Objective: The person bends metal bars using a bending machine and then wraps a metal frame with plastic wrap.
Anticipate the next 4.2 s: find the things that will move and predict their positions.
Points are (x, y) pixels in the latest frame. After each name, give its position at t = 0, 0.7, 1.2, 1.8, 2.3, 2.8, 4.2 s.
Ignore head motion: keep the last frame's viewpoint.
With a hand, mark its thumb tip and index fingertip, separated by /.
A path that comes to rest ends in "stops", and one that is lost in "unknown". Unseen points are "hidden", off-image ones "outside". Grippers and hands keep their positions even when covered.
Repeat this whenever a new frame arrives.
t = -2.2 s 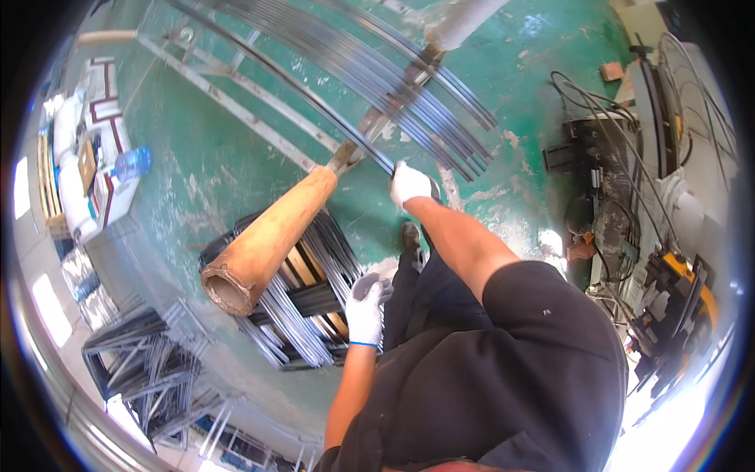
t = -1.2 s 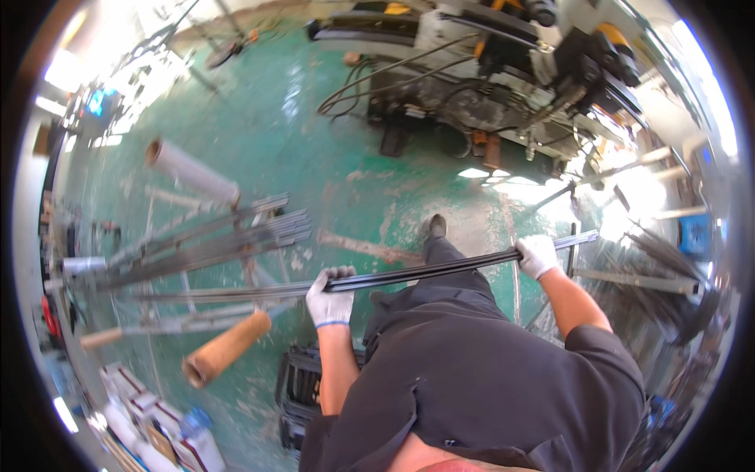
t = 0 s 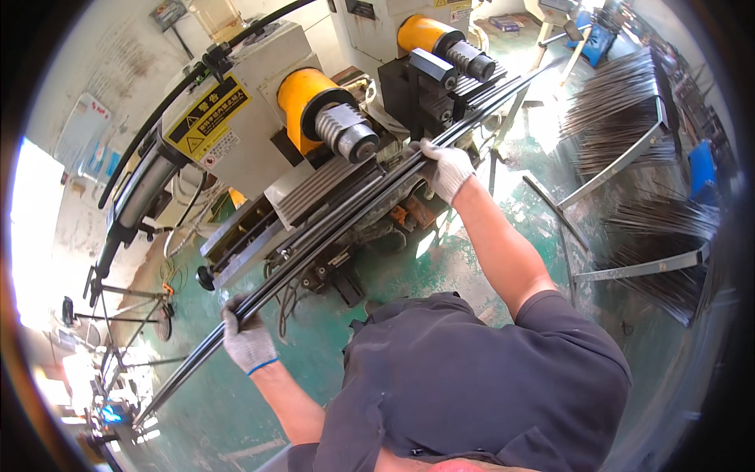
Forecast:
bundle of dark metal bars: (354, 208) (366, 171) (369, 176) (356, 196) (385, 186) (300, 222) (426, 185)
left hand: (226, 313)/(231, 304) (206, 275)/(220, 263) (213, 270)/(220, 260) (220, 264)/(227, 253) (224, 269)/(232, 260) (164, 360)/(167, 349) (291, 303)/(299, 294)
right hand: (426, 141)/(419, 142) (384, 124)/(401, 137) (384, 124)/(397, 136) (386, 131)/(391, 135) (431, 106)/(428, 104) (461, 164)/(454, 176) (460, 223)/(466, 230)

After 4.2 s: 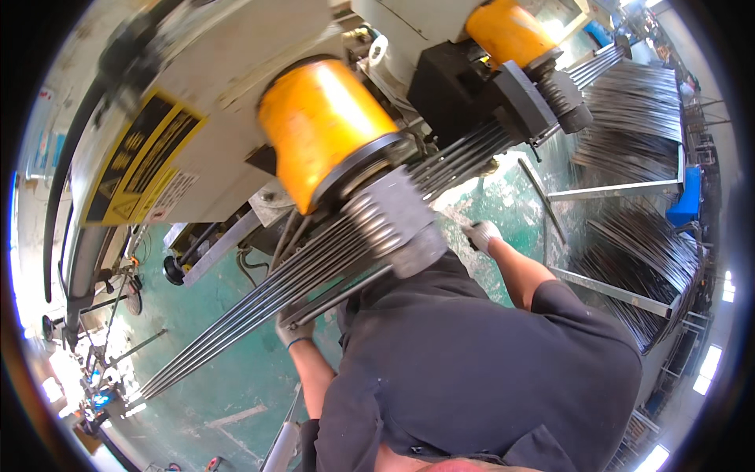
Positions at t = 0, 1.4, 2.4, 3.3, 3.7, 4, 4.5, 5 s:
bundle of dark metal bars: (431, 177) (407, 133) (427, 148) (413, 150) (414, 151) (414, 152) (420, 160) (437, 157)
left hand: (275, 306)/(282, 295) (193, 324)/(192, 302) unknown
right hand: (463, 229)/(468, 235) (470, 103)/(461, 103) (459, 108)/(450, 106) (455, 120)/(451, 109) (453, 121)/(451, 109) (453, 121)/(450, 108) (449, 121)/(446, 110) (450, 132)/(446, 121)

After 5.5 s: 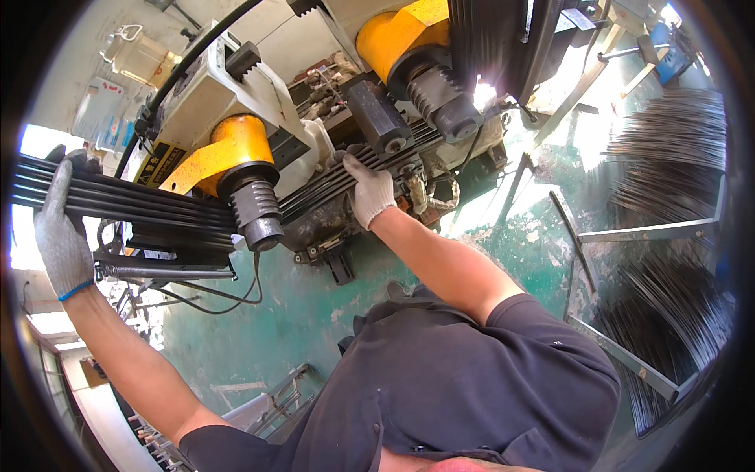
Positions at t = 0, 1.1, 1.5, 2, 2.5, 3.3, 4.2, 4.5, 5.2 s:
bundle of dark metal bars: (342, 179) (608, 281) (705, 276) (708, 225) hidden hidden hidden hidden hidden
bundle of dark metal bars: hidden hidden hidden hidden hidden (284, 462) (273, 453) (271, 461) outside
left hand: (67, 168)/(73, 155) (235, 327)/(241, 308) (524, 310)/(528, 295) (586, 286)/(579, 281) (527, 349)/(525, 343) (406, 451)/(406, 448) (352, 461)/(353, 458) (343, 462)/(344, 459) (326, 439)/(327, 440)
right hand: (347, 161)/(345, 157) (588, 242)/(578, 245) (701, 252)/(697, 254) (710, 222)/(713, 223) (622, 265)/(624, 262) (361, 420)/(342, 416) (322, 415)/(322, 412) (337, 428)/(339, 420) (423, 412)/(422, 410)

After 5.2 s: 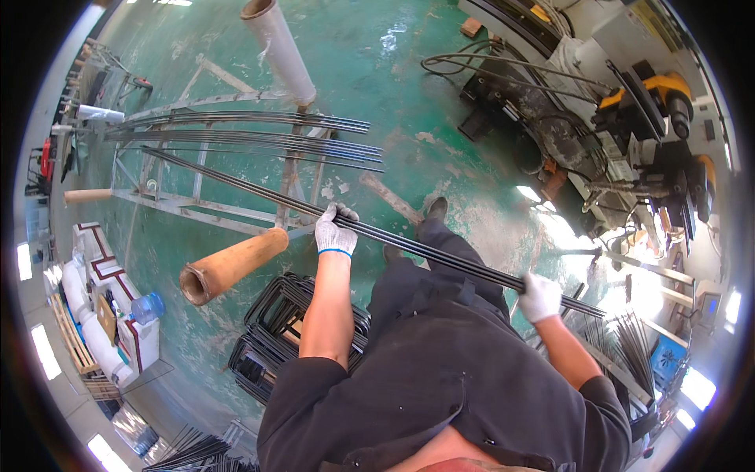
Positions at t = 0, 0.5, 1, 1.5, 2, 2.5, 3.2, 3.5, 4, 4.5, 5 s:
bundle of dark metal bars: (348, 223) (538, 238) (679, 178) (668, 115) (658, 103) (654, 108) (637, 104) (610, 85) (581, 31) (568, 7) (614, 85)
left hand: (330, 203)/(334, 206) (316, 162)/(322, 160) (586, 74)/(591, 75) outside outside (571, 17)/(578, 25) (576, 27)/(580, 32) outside outside outside outside
right hand: (525, 288)/(527, 285) (594, 282)/(592, 278) (634, 225)/(634, 220) (669, 188)/(666, 183) (675, 160)/(669, 158) (671, 153)/(665, 154) (671, 167)/(667, 167) (682, 191)/(667, 191) (595, 235)/(588, 228) (593, 217)/(585, 212) (593, 196)/(588, 198)

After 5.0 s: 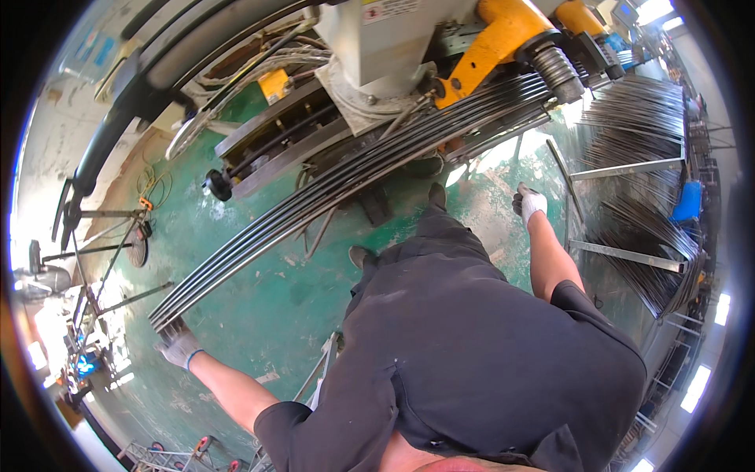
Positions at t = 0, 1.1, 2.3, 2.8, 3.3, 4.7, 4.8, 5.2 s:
bundle of dark metal bars: (454, 120) (486, 94) (529, 67) (535, 70) (530, 70) (528, 67) (527, 67) (533, 77)
left hand: (154, 343)/(155, 319) (383, 173)/(392, 169) (264, 153)/(241, 132) unknown
right hand: (520, 182)/(518, 188) (528, 150)/(526, 157) (549, 51)/(546, 49) (546, 51)/(542, 49) (551, 55)/(550, 51) (547, 55)/(544, 50) (547, 56)/(544, 51) (543, 62)/(540, 57)

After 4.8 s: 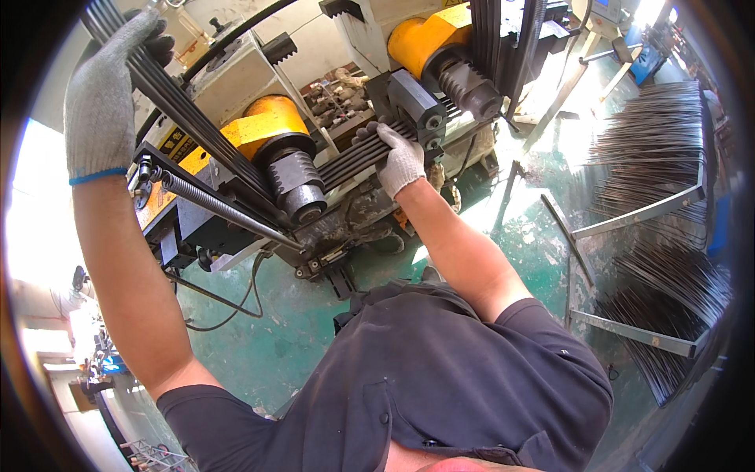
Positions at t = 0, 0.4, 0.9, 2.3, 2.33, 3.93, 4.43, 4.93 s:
bundle of dark metal bars: (356, 157) (360, 168) (363, 165) (626, 227) (636, 231) hidden hidden hidden
left hand: (135, 32)/(149, 30) (98, 64)/(116, 48) (98, 88)/(114, 69) (316, 319)/(330, 295) (367, 312)/(384, 294) (497, 386)/(493, 383) (429, 464)/(427, 462) outside
right hand: (383, 129)/(381, 124) (384, 138)/(382, 132) (383, 143)/(380, 135) (613, 211)/(603, 216) (627, 212)/(618, 216) (531, 290)/(524, 276) (391, 418)/(375, 415) (328, 427)/(318, 424)

